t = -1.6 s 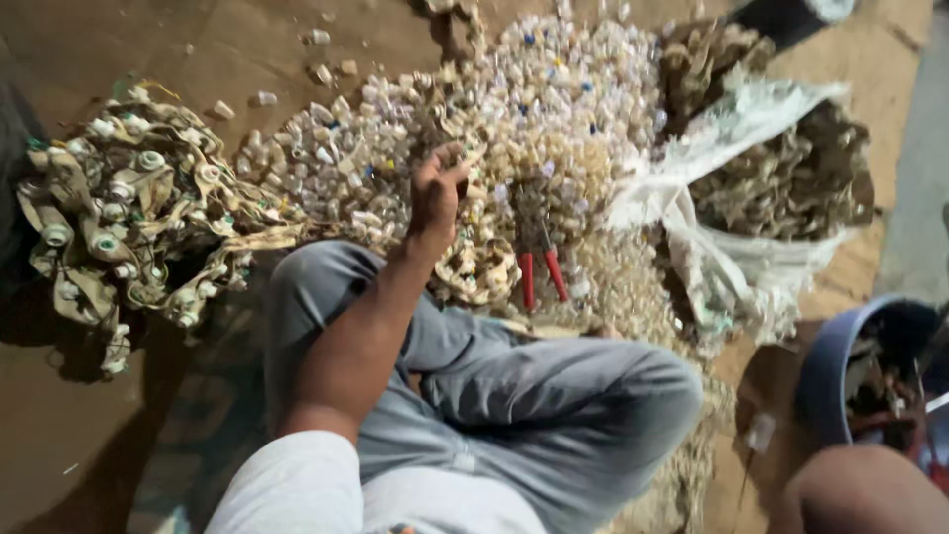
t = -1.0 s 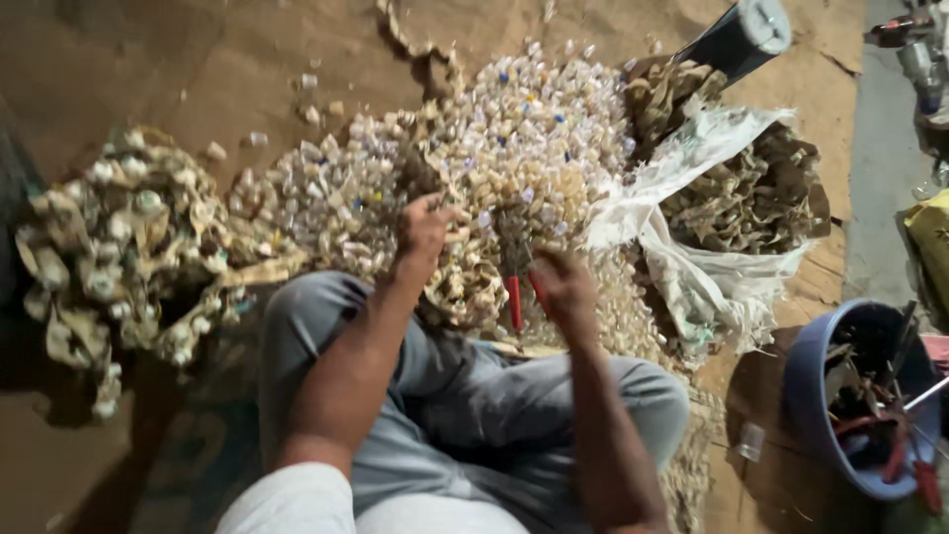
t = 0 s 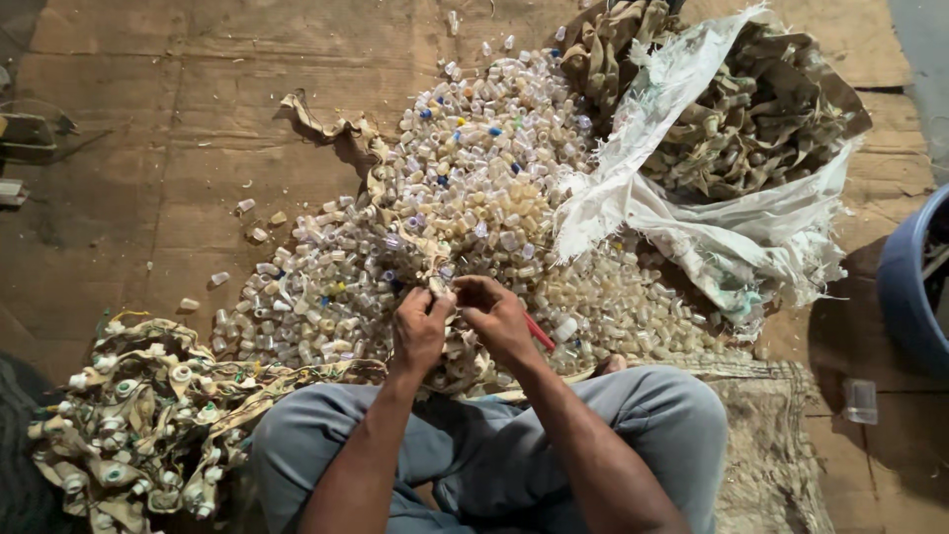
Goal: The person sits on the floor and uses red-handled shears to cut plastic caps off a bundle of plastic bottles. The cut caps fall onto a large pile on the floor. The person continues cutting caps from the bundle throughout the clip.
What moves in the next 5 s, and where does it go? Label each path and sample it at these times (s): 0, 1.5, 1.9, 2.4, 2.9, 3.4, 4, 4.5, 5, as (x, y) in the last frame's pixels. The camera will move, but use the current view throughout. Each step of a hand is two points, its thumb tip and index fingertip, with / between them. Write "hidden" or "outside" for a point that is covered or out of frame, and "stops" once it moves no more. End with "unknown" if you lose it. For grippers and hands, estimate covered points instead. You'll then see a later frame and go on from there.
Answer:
red-handled shears: (522, 316) (494, 315) (488, 305) (477, 300) (455, 310) (478, 311) (449, 340) (447, 349) (456, 339)
beige strip with plastic caps: (439, 285) (426, 285) (421, 281) (425, 287) (409, 283) (406, 279) (413, 281) (417, 277) (382, 267)
left hand: (448, 295)/(447, 300) (437, 287)/(436, 286) (427, 281)/(427, 279) (429, 286)/(427, 286) (414, 282)/(417, 279) (416, 277)/(419, 274) (424, 287)/(426, 279) (425, 283)/(429, 275) (399, 268)/(396, 265)
right hand: (461, 307)/(457, 281) (497, 316)/(515, 293) (486, 318)/(496, 316) (483, 298)/(470, 303) (457, 319)/(457, 311) (520, 319)/(504, 310) (503, 345)/(486, 335) (474, 332)/(490, 327) (487, 316)/(495, 326)

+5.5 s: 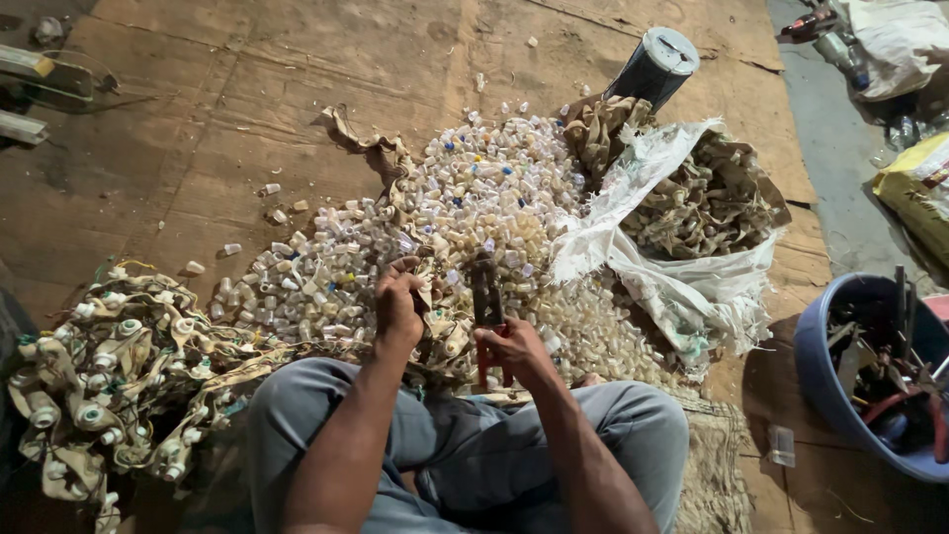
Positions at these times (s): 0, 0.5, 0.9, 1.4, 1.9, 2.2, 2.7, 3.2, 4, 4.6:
red-handled shears: (489, 317) (498, 319) (516, 348) (516, 348) (516, 348) (516, 348) (516, 348) (505, 327) (493, 301) (508, 303)
beige strip with plastic caps: (417, 276) (437, 276) (464, 279) (483, 283) (457, 287) (459, 286) (457, 285) (446, 278) (427, 277) (424, 267)
left hand: (418, 281)/(415, 262) (440, 291)/(431, 244) (476, 327)/(490, 290) (456, 307)/(437, 282) (468, 298)/(459, 298) (463, 307)/(457, 285) (461, 303)/(465, 290) (456, 295)/(455, 275) (429, 280)/(426, 266) (425, 270)/(420, 261)
right hand: (479, 329)/(480, 333) (500, 320)/(504, 305) (499, 290)/(484, 279) (498, 291)/(497, 278) (466, 309)/(467, 293) (475, 305)/(472, 284) (487, 309)/(484, 297) (497, 342)/(516, 320) (475, 308)/(469, 316) (500, 357)/(490, 323)

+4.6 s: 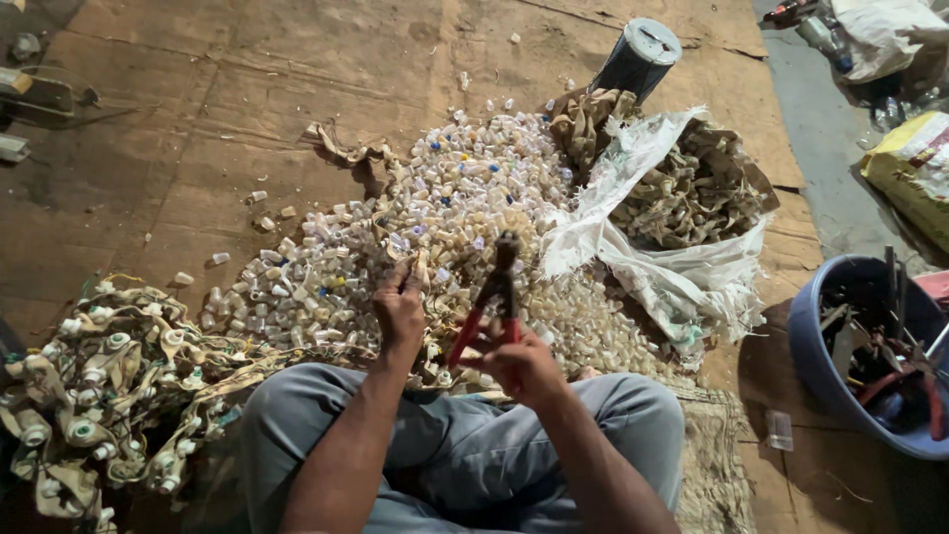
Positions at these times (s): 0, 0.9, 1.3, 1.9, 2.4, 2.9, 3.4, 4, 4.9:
red-handled shears: (495, 301) (474, 325) (475, 325) (474, 330) (484, 305) (492, 315) (494, 333) (494, 333) (477, 302)
beige strip with plastic caps: (417, 270) (422, 263) (423, 263) (375, 264) (405, 265) (413, 281) (449, 292) (430, 287) (411, 284)
left hand: (418, 272)/(412, 264) (430, 280)/(432, 266) (429, 282)/(432, 266) (383, 263)/(375, 252) (410, 274)/(405, 260) (424, 279)/(419, 274) (463, 315)/(460, 308) (448, 290)/(437, 291) (424, 283)/(419, 290)
right hand: (494, 357)/(483, 323) (487, 353)/(481, 347) (479, 352)/(486, 338) (468, 352)/(472, 358) (476, 330)/(476, 335) (489, 333)/(500, 334) (480, 296)/(474, 289) (492, 300)/(490, 295) (475, 316)/(466, 321)

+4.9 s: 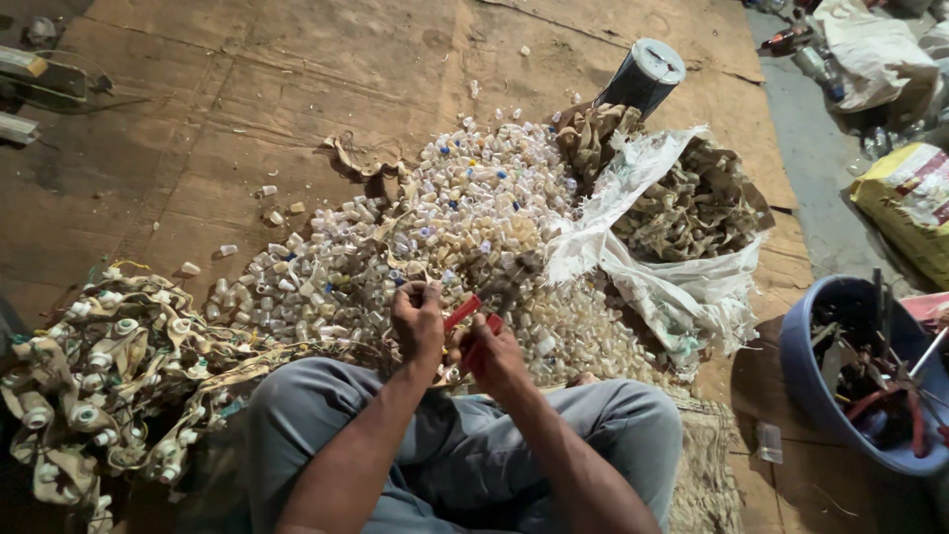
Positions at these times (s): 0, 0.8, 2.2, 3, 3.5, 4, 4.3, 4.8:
red-handled shears: (485, 301) (476, 325) (473, 320) (482, 313) (489, 306) (493, 310) (499, 320) (499, 320)
beige strip with plastic caps: (420, 282) (405, 270) (394, 270) (405, 275) (389, 268) (425, 286) (455, 289) (447, 285)
left hand: (432, 281)/(426, 288) (410, 265)/(407, 273) (407, 268)/(406, 272) (416, 284)/(413, 281) (390, 273)/(385, 268) (421, 277)/(429, 275) (465, 296)/(465, 288) (459, 292)/(457, 299)
right hand: (482, 315)/(472, 320) (488, 361)/(481, 346) (461, 342)/(462, 348) (477, 314)/(468, 322) (480, 329)/(470, 332) (496, 307)/(508, 306) (478, 301)/(471, 303) (495, 304)/(487, 294)

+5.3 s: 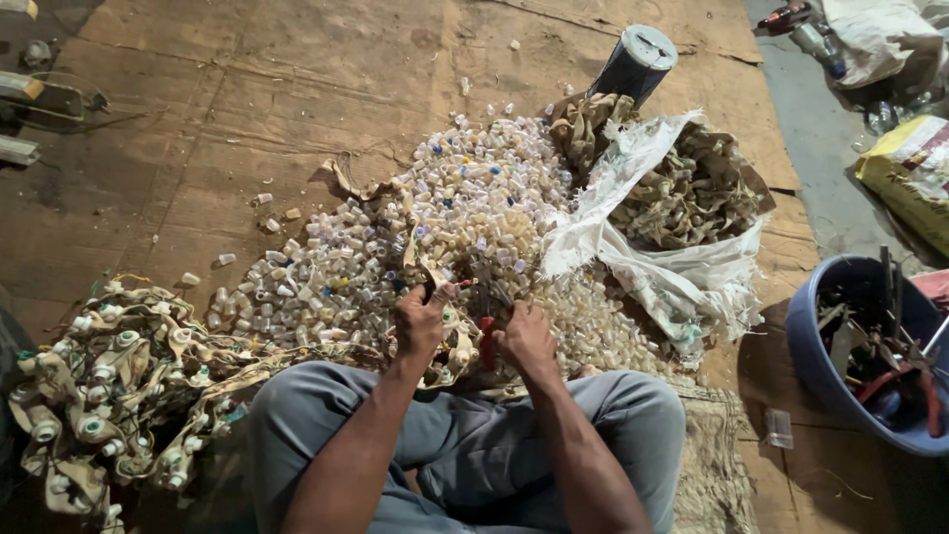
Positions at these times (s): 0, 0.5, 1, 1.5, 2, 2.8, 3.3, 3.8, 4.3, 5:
red-handled shears: (491, 310) (489, 301) (481, 316) (477, 318) (479, 318) (476, 320) (488, 312) (506, 307) (500, 333) (500, 333)
beige strip with plastic caps: (434, 282) (424, 274) (407, 264) (416, 267) (419, 267) (416, 268) (407, 265) (417, 271) (462, 290) (450, 286)
left hand: (451, 283)/(432, 311) (441, 279)/(438, 299) (412, 263)/(421, 273) (416, 263)/(426, 274) (433, 271)/(427, 290) (424, 270)/(418, 282) (416, 263)/(420, 276) (418, 276)/(425, 280) (461, 309)/(467, 315) (466, 293)/(457, 293)
right hand: (499, 330)/(521, 310) (500, 314)/(504, 325) (485, 352)/(484, 352) (497, 352)/(484, 346) (498, 347)/(486, 338) (468, 337)/(478, 351) (477, 322)/(484, 342) (500, 333)/(505, 335) (485, 295)/(480, 288) (489, 298)/(481, 294)

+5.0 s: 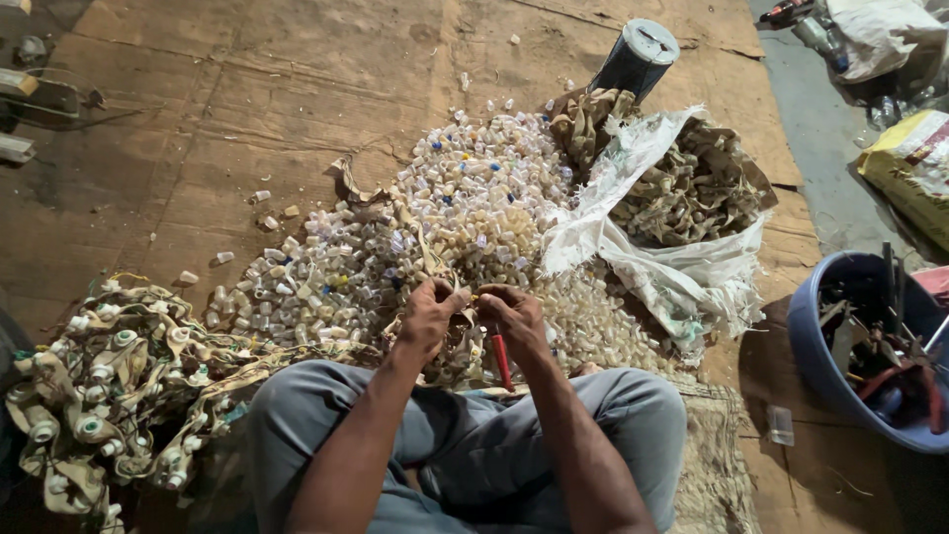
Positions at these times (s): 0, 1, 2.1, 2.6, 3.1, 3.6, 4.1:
red-handled shears: (498, 329) (529, 281) (471, 328) (474, 318) (475, 316) (486, 310) (497, 308)
beige strip with plastic caps: (449, 285) (424, 272) (413, 270) (415, 269) (415, 266) (405, 259) (411, 266)
left hand: (465, 291)/(456, 291) (441, 275)/(435, 269) (428, 267)/(421, 272) (430, 270)/(425, 271) (429, 267)/(426, 269) (416, 267)/(414, 266) (422, 277)/(418, 266)
right hand: (488, 297)/(480, 292) (513, 308)/(509, 314) (475, 368)/(469, 346) (488, 354)/(490, 343) (476, 346)/(476, 336) (477, 324)/(482, 331) (492, 327)/(492, 325)

